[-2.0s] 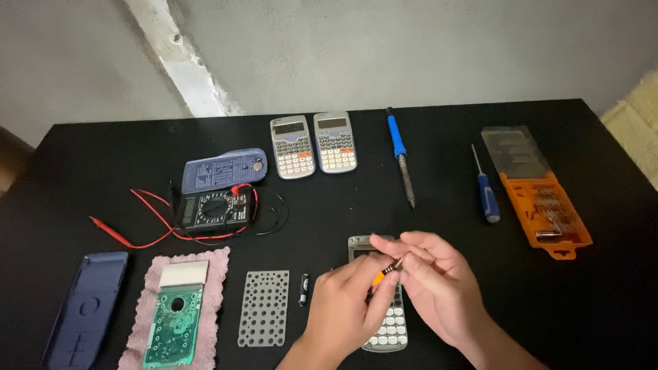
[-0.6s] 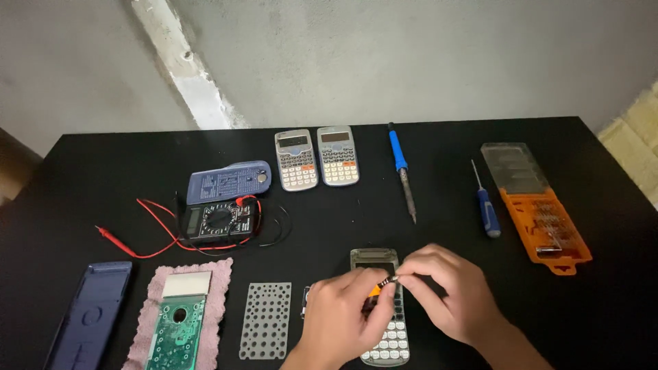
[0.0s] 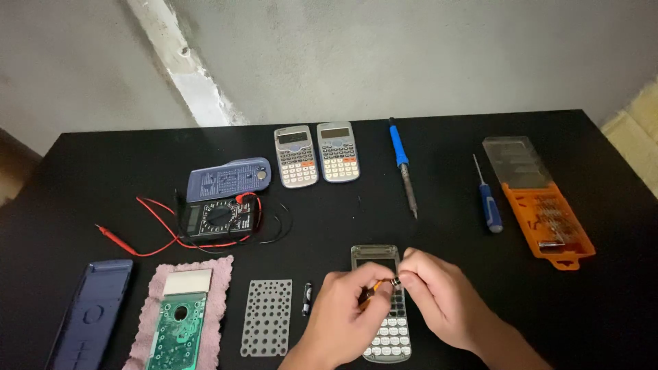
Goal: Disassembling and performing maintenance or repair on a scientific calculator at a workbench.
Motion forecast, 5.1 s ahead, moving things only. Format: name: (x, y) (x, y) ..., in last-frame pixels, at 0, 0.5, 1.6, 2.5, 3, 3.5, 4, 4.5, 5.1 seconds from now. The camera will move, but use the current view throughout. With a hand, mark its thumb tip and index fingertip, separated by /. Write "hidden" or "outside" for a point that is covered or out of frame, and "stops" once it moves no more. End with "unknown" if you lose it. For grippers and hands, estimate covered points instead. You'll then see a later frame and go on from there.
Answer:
orange and black screwdriver: (372, 293) (373, 273) (409, 245) (410, 256) (409, 255) (409, 255) (441, 217) (407, 215) (405, 215)
left hand: (384, 292)/(393, 292) (375, 285)/(366, 264) (356, 238)/(367, 232) (364, 237)/(374, 230) (365, 243)/(365, 242) (349, 255)/(360, 248) (358, 254)/(360, 252) (356, 257)/(356, 261) (356, 255)/(357, 259)
right hand: (403, 278)/(402, 287) (392, 282)/(376, 260) (399, 246)/(400, 233) (400, 258)/(399, 244) (399, 257)/(397, 243) (397, 257)/(396, 245) (419, 219)/(406, 211) (387, 225)/(391, 221) (384, 225)/(392, 222)

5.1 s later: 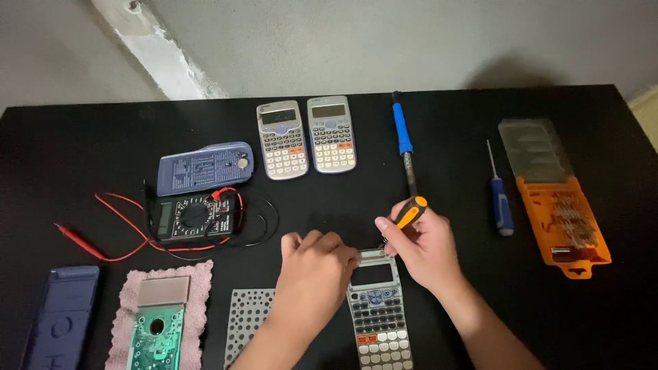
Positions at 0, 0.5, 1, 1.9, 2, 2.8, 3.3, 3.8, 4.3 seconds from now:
left hand: (349, 260)/(350, 264) (351, 261)/(351, 260) (350, 261)/(351, 260) (351, 262)/(355, 255) stops
right hand: (382, 228)/(391, 225) (377, 232)/(389, 229) (375, 233)/(390, 233) (380, 229)/(392, 229) (380, 229)/(393, 229) (373, 232)/(388, 236) (372, 238)/(385, 237) stops

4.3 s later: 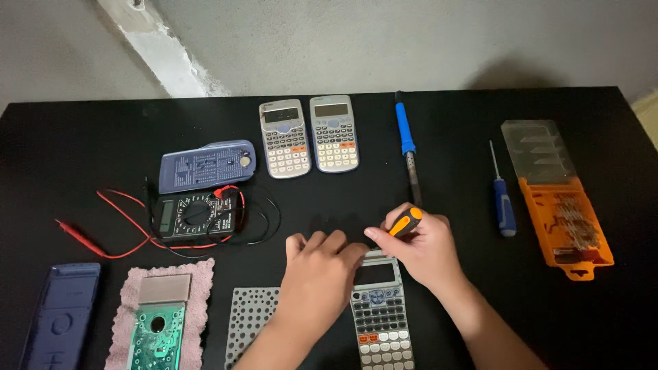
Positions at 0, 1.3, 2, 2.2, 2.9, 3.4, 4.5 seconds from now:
left hand: (353, 261)/(360, 250) (352, 259)/(358, 249) (352, 258)/(353, 239) (351, 259)/(353, 237) (353, 259)/(355, 248) (354, 257)/(355, 251) (353, 257)/(351, 254)

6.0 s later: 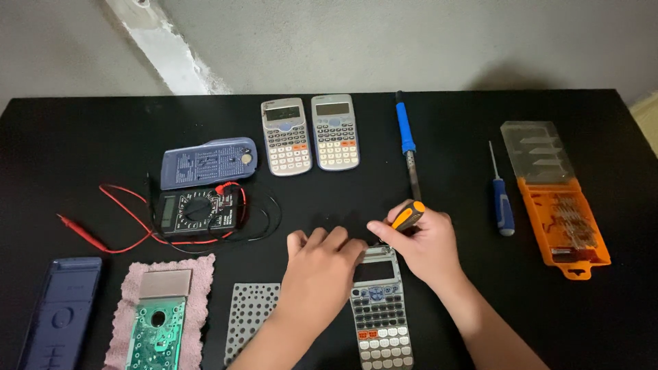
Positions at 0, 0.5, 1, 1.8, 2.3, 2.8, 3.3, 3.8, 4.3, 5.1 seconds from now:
orange and black screwdriver: (404, 219) (406, 218) (403, 219) (400, 229) (396, 233) (404, 229) stops
right hand: (374, 229)/(388, 229) (376, 229)/(389, 231) (372, 231)/(387, 232) (369, 243)/(378, 233) (365, 248)/(373, 237) (371, 244)/(378, 232) (366, 247)/(374, 236) (372, 240)/(379, 230) (370, 243)/(377, 233) (369, 244)/(376, 234)

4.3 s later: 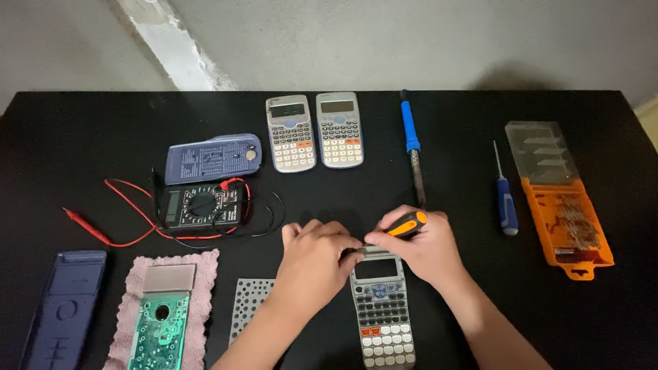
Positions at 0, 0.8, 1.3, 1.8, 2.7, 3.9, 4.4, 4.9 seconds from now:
left hand: (354, 257)/(358, 252) (357, 258)/(356, 252) (354, 255)/(355, 249) (354, 256)/(353, 251) (355, 257)/(353, 246) (346, 257)/(348, 256) (341, 256)/(349, 261) (347, 258)/(351, 257)

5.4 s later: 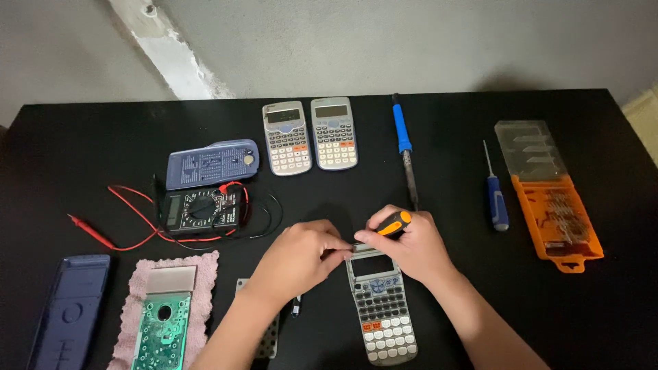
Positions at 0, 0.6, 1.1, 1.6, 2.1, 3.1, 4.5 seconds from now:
orange and black screwdriver: (391, 225) (390, 224) (391, 223) (445, 198) (391, 273) (383, 278) (373, 266)
left hand: (341, 254)/(348, 256) (347, 261)/(353, 247) (352, 261)/(351, 246) (353, 260)/(352, 249) (353, 259)/(351, 251) (351, 259)/(351, 253) (346, 260)/(348, 253)
right hand: (362, 239)/(371, 233) (361, 239)/(372, 233) (361, 237)/(371, 230) (411, 194)/(408, 211) (380, 292)/(397, 293) (382, 291)/(384, 288) (381, 274)/(379, 275)

